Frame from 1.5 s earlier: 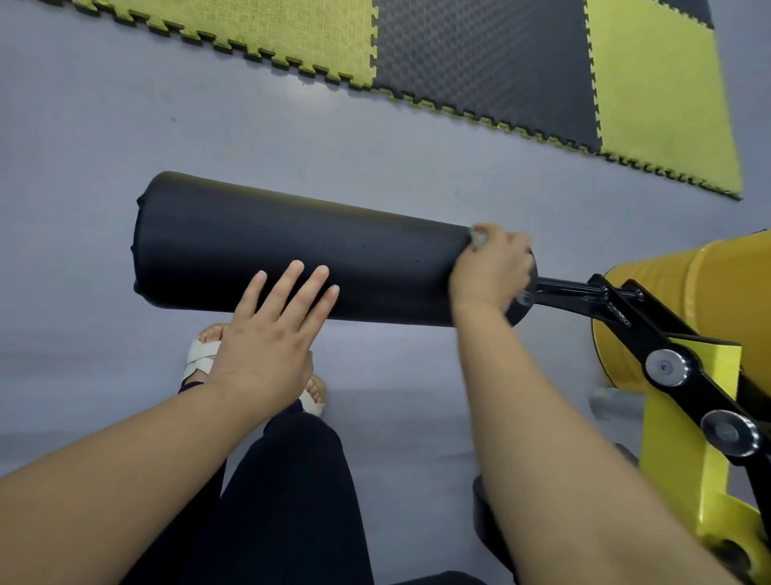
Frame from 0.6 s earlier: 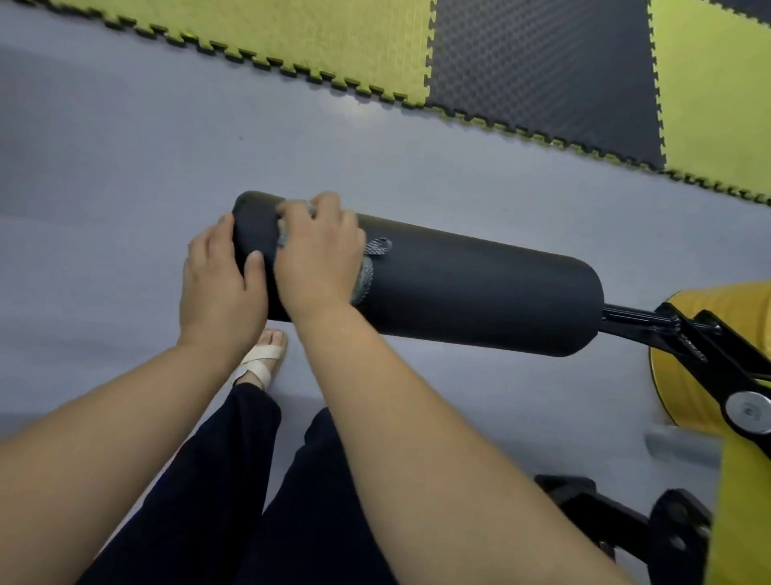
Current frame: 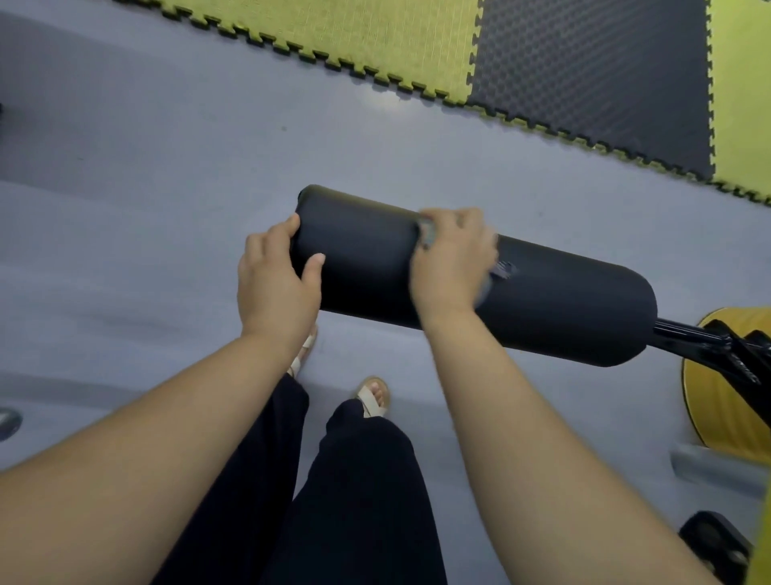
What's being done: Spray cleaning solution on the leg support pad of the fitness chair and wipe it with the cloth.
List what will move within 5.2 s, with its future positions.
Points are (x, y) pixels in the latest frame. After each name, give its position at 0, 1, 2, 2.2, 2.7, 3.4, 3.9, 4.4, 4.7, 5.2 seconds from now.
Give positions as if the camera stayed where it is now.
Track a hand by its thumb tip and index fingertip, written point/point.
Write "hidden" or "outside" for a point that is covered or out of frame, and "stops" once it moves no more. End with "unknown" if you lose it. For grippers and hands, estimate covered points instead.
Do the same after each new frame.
teal cleaning cloth: (464, 259) (503, 270) (329, 240) (313, 229) (304, 216) (366, 202) (297, 229) (286, 270) (310, 191) (304, 285)
left hand: (313, 250)/(287, 210) (460, 303)/(457, 233) (284, 256)/(283, 239) (340, 233)/(291, 189) (319, 198)/(294, 182) (399, 239)/(395, 223) (282, 214)/(282, 197) (276, 245)/(288, 244) (303, 183)/(313, 168) (278, 248)/(281, 230)
right hand: (433, 225)/(428, 209) (503, 237)/(490, 222) (325, 195)/(315, 177) (328, 236)/(316, 213) (357, 222)/(353, 202) (420, 223)/(420, 196) (352, 236)/(358, 211) (341, 217)/(357, 195) stops

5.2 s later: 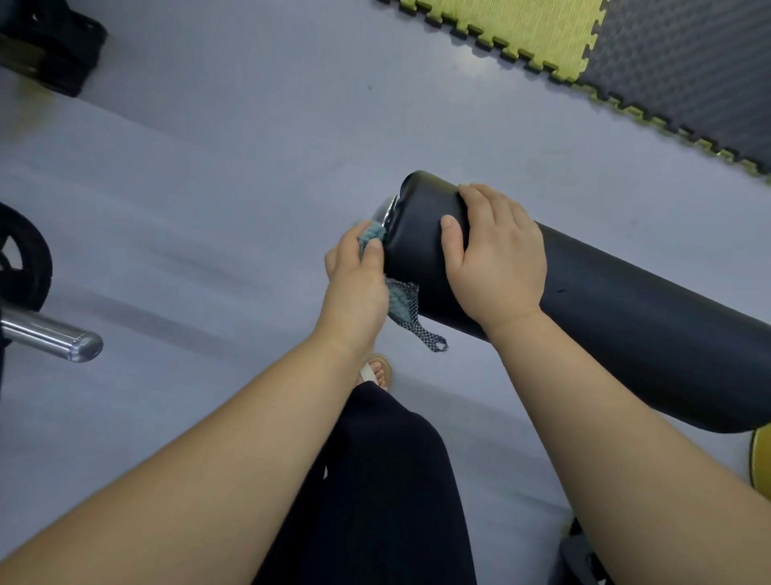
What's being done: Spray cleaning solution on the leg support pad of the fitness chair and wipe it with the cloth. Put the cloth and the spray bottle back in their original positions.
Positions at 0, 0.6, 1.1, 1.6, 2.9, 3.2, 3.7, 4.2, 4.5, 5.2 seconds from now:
teal cleaning cloth: (392, 280) (433, 236) (563, 257) (559, 277) outside outside outside outside outside hidden
left hand: (373, 237)/(377, 215) (423, 141)/(449, 133) (433, 203)/(431, 182) (442, 209)/(446, 203) outside outside outside outside unknown
right hand: (451, 212)/(464, 191) (413, 221)/(451, 177) (575, 250)/(578, 226) (585, 241)/(570, 239) outside outside outside outside unknown

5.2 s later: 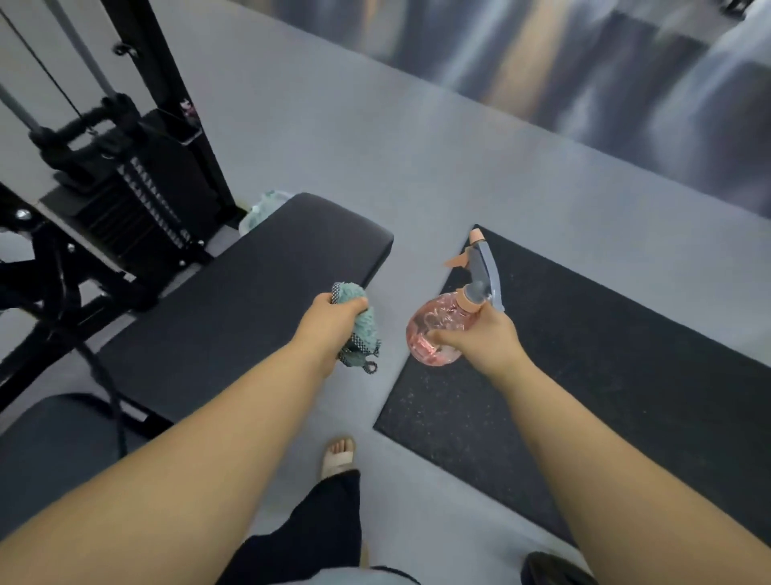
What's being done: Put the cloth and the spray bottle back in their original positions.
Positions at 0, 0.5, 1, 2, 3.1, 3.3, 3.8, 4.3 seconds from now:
teal cleaning cloth: (358, 326) (464, 176) (441, 121) (330, 109) (289, 183) (265, 196) stops
pink spray bottle: (452, 316) (537, 170) (505, 76) (305, 50) (262, 159) (262, 172) (265, 181) (285, 211)
left hand: (365, 296)/(353, 300) (472, 155)/(463, 162) (443, 93)/(428, 107) (313, 102)/(315, 126) (283, 189)/(287, 199) (277, 212)/(281, 226) (271, 228)/(270, 242) (290, 235)/(289, 242)
right hand: (431, 332)/(452, 309) (524, 183)/(533, 168) (503, 90)/(505, 82) (316, 55)/(302, 50) (273, 161)/(259, 163) (273, 175)/(266, 172) (276, 183)/(266, 182) (298, 208)/(285, 217)

